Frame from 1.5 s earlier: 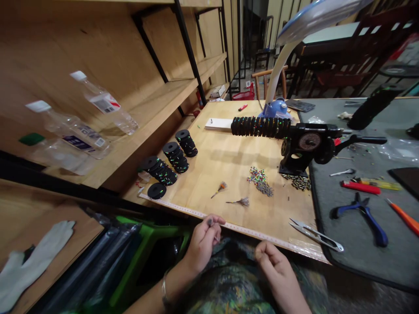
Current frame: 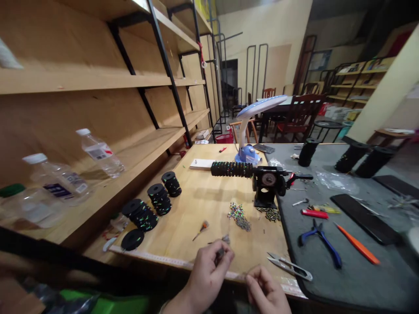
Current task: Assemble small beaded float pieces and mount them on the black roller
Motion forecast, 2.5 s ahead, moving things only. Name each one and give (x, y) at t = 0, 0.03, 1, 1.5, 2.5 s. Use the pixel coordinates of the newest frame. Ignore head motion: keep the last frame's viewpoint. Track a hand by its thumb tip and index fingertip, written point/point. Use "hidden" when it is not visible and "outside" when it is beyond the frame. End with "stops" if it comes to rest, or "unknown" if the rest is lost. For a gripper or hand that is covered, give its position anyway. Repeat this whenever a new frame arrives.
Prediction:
small gray bunch of float pieces on wire: (220, 254) (221, 248) (231, 250) (237, 251) (216, 276)
tiny black and gold connector: hidden hidden hidden (252, 266) (229, 286)
left hand: (232, 252)/(231, 264) (233, 246)/(232, 258) (264, 219)/(270, 220) (255, 263)/(250, 260) (227, 275)/(230, 282)

